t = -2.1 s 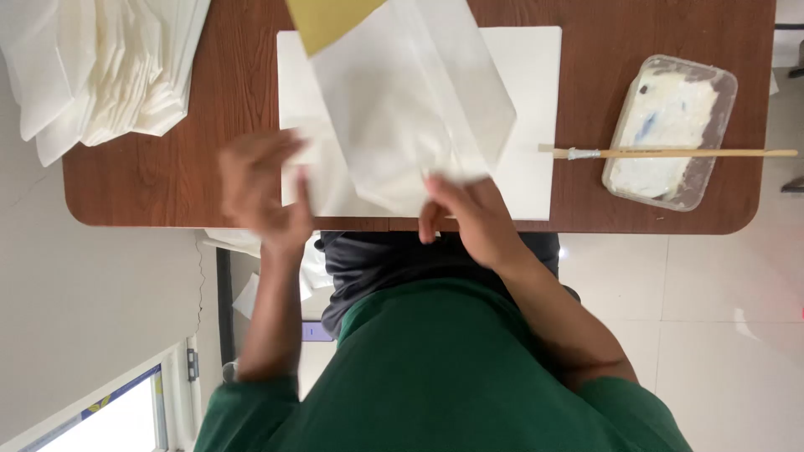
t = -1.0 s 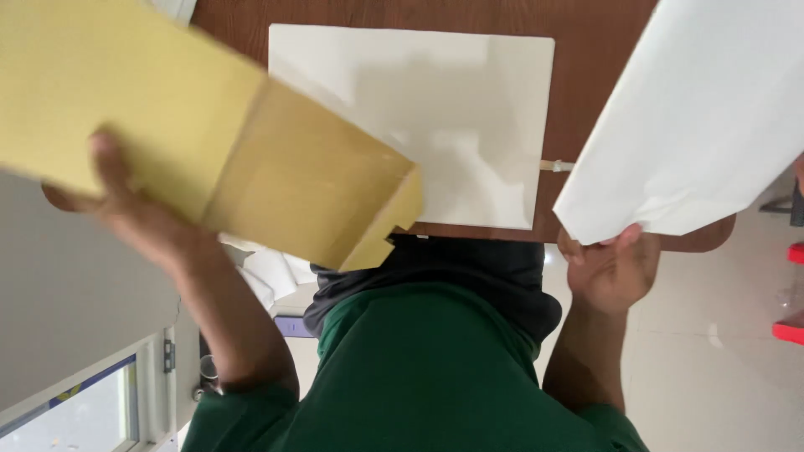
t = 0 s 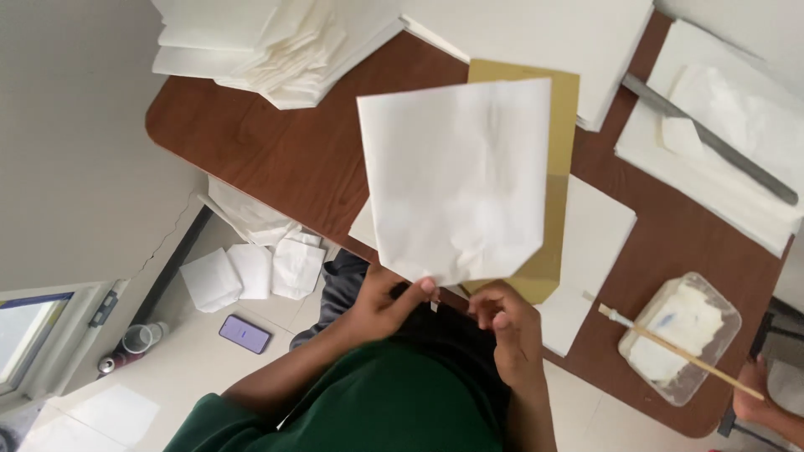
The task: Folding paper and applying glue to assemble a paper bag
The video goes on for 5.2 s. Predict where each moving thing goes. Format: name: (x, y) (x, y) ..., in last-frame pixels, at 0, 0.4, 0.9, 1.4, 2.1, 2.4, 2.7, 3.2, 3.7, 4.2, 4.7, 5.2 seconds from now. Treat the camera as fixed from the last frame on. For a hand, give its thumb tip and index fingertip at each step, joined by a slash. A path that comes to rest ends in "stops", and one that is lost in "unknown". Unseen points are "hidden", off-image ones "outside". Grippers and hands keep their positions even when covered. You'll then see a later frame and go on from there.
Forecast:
white paper bag: (455, 180) (230, 19) (189, 19) hidden hidden hidden hidden hidden hidden hidden hidden hidden
yellow cardboard template: (557, 176) (510, 171) (517, 174) (517, 174) (517, 174) (517, 174) (513, 181) (515, 187) (572, 202) (539, 188) (524, 184) (523, 183)
white paper sheet: (588, 251) (588, 251) (588, 251) (588, 251) (588, 251) (588, 251) (590, 222) (523, 256) (511, 245) (530, 197) (543, 204) (507, 202)
left hand: (432, 280)/(435, 297) (269, 108)/(307, 125) (398, 170)/(386, 140) (419, 189)/(414, 148) (428, 194)/(427, 175) (414, 169)/(420, 127) (407, 165)/(418, 146) (402, 175)/(420, 172) (414, 222)/(420, 178) (402, 230)/(414, 163) (405, 235)/(418, 171) (407, 194)/(412, 168)
right hand: (502, 315)/(469, 307) (527, 269)/(517, 292) (582, 309)/(567, 319) (636, 355)/(733, 396) (684, 376)/(765, 368) (568, 309)/(583, 290) (543, 274)/(596, 264) (532, 261)/(562, 262) (608, 285)/(592, 276) (593, 264)/(577, 266) (544, 270)/(594, 244) (506, 284)/(530, 253)

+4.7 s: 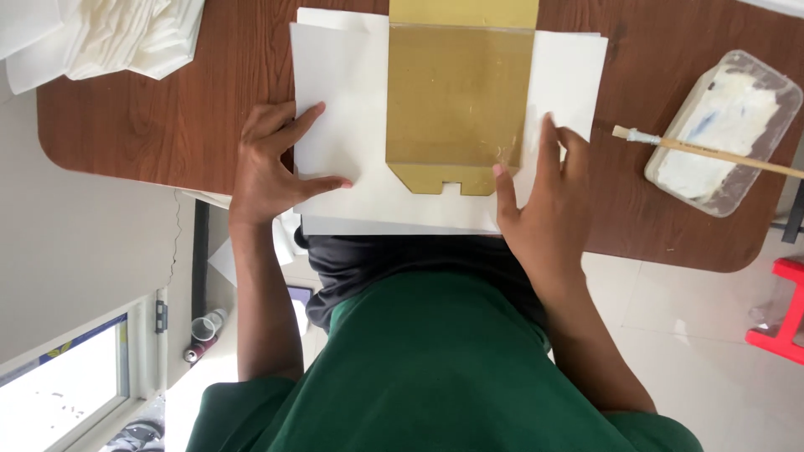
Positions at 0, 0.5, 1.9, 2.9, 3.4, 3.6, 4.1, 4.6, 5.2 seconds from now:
yellow cardboard template: (460, 69) (462, 67) (466, 50) (466, 38) (528, 69) stops
white paper sheet: (371, 132) (375, 134) (386, 137) (383, 133) (460, 107) (466, 119) (467, 141) (469, 147) (470, 150)
left hand: (344, 181)/(321, 107) (326, 137)/(315, 106) (323, 125)/(314, 101) (329, 181)/(343, 140) (468, 179)/(512, 137) (486, 190)/(505, 141) (485, 191)/(498, 126) (484, 174)/(496, 120) (482, 117)/(510, 54)
right hand: (499, 169)/(546, 120) (469, 196)/(483, 153) (468, 192)/(488, 159) (475, 193)/(487, 158) (517, 183)/(516, 142) (509, 183)/(511, 145) (517, 179)/(514, 146) (490, 196)/(493, 161) (486, 193)/(493, 167)

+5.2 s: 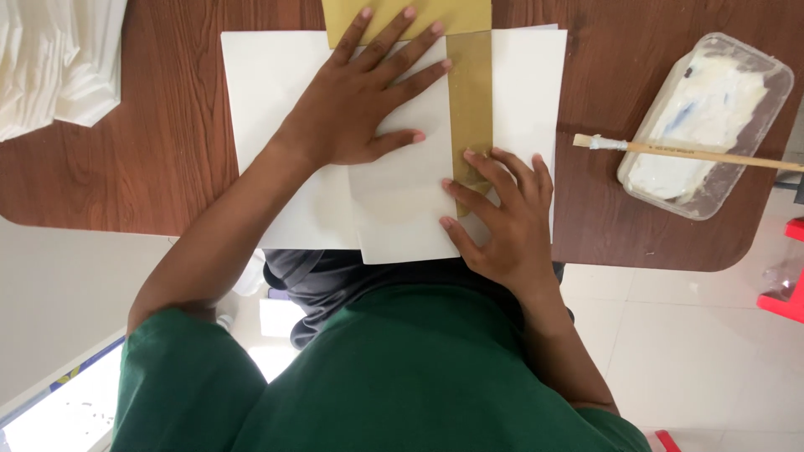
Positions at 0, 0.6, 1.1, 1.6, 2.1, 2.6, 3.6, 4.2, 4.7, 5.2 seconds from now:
white paper sheet: (427, 163) (421, 157) (418, 164) (429, 164) (428, 165) (428, 164) (427, 153) (423, 154) (410, 148) (414, 138)
left hand: (429, 135)/(453, 61) (421, 112)/(433, 42) (420, 116)/(428, 48) (426, 115)/(440, 40) (426, 118)/(440, 42) (423, 118)/(436, 44) (420, 114)/(434, 38) (419, 115)/(431, 41) (418, 114)/(424, 31) (409, 90)/(434, 51)
right hand: (443, 215)/(447, 187) (461, 213)/(437, 201) (378, 297)/(350, 248) (494, 222)/(544, 187) (480, 219)/(519, 187) (480, 221)/(530, 188) (516, 218)/(567, 185) (473, 197)/(498, 167) (457, 174)/(446, 149) (445, 215)/(419, 189)

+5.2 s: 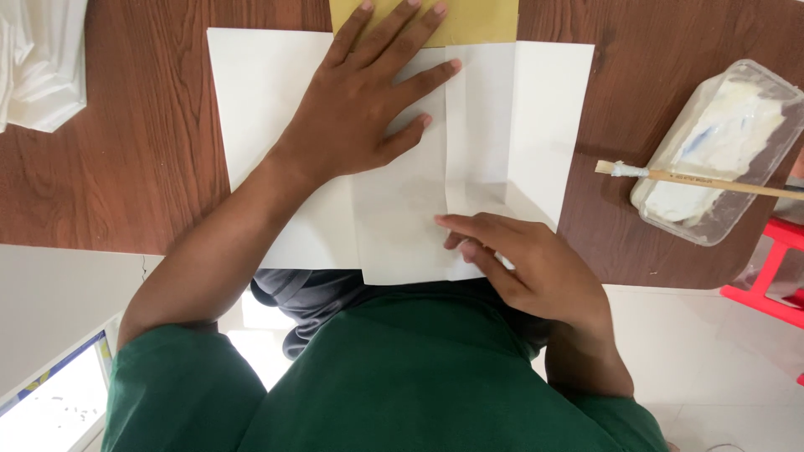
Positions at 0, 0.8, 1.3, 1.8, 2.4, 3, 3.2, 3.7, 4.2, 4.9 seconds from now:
white paper sheet: (433, 163) (436, 165) (433, 168) (430, 170) (429, 168) (430, 167) (428, 171) (422, 176) (431, 181) (412, 179)
left hand: (427, 107)/(457, 66) (427, 101)/(444, 68) (430, 100)/(456, 57) (426, 100)/(443, 64) (427, 138)/(415, 76) (441, 146)/(428, 75) (440, 150)/(428, 80) (442, 150)/(444, 75) (439, 147)/(441, 76) (435, 148)/(424, 38)
right hand: (467, 250)/(438, 220) (463, 253)/(463, 198) (469, 273)/(470, 257) (484, 150)/(483, 104) (471, 137)/(481, 73) (463, 146)/(462, 80) (460, 148)/(462, 82) (441, 200)/(444, 142) (424, 315)/(444, 252) (439, 181)/(467, 122)

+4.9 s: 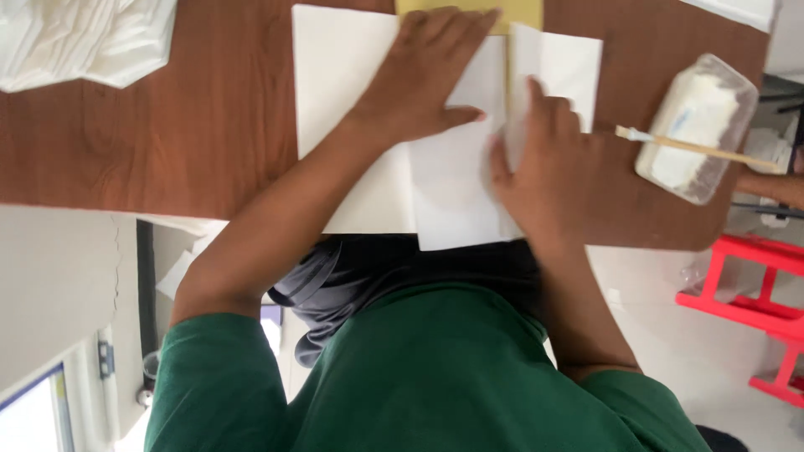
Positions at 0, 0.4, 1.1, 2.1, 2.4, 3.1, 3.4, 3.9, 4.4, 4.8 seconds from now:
white paper sheet: (467, 141) (485, 144) (490, 138) (487, 113) stops
wooden glue brush: (700, 149) (700, 149) (685, 132) outside outside (792, 285) (708, 310) (722, 321) (725, 322) (775, 264)
clear plastic glue tub: (696, 128) (696, 128) (696, 128) (697, 132) (699, 149) (662, 166) (654, 168) (630, 172) (629, 167) (640, 143)
left hand: (483, 118)/(493, 13) (478, 120)/(485, 31) (496, 108)/(494, 48) (675, 110)/(772, 79) (707, 93)/(782, 65) (629, 215)/(763, 138) (648, 218)/(752, 155) (618, 219)/(733, 161) (622, 214)/(742, 163) (647, 211)/(762, 127)
right hand: (498, 137)/(532, 77) (568, 111)/(624, 48) (700, 133)/(698, 133) outside outside outside (720, 262)/(698, 247) (724, 258)/(711, 247) (728, 251)/(685, 244) outside/(765, 238)

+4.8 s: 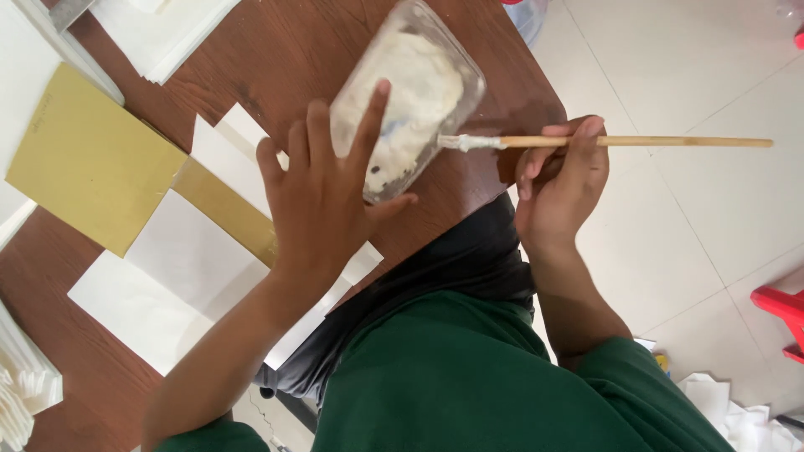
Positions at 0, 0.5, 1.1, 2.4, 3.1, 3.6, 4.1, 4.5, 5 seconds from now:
white paper sheet: (211, 254) (211, 254) (254, 283) (230, 289) (234, 289) (215, 266) (210, 268) (216, 268) (225, 263)
wooden glue brush: (605, 141) (613, 170) (230, 111) (256, 222) (171, 175) (224, 217) (215, 201) (166, 155) (251, 249)
clear plastic glue tub: (402, 103) (406, 54) (407, 44) stops
left hand: (420, 198)/(379, 82) (406, 150)/(294, 55) (252, 262)/(188, 247) (244, 277)/(159, 228) (249, 276)/(160, 224) (241, 282)/(159, 208) (238, 285)/(158, 204) (244, 284)/(158, 202) (254, 277)/(169, 219)
right hand: (598, 126)/(548, 137) (616, 161)/(584, 148) (195, 148)/(214, 148) (213, 232)/(216, 230) (182, 246)/(208, 241) (175, 237)/(188, 224) (195, 261)/(220, 252) (165, 222)/(187, 217) (186, 239)/(193, 235)

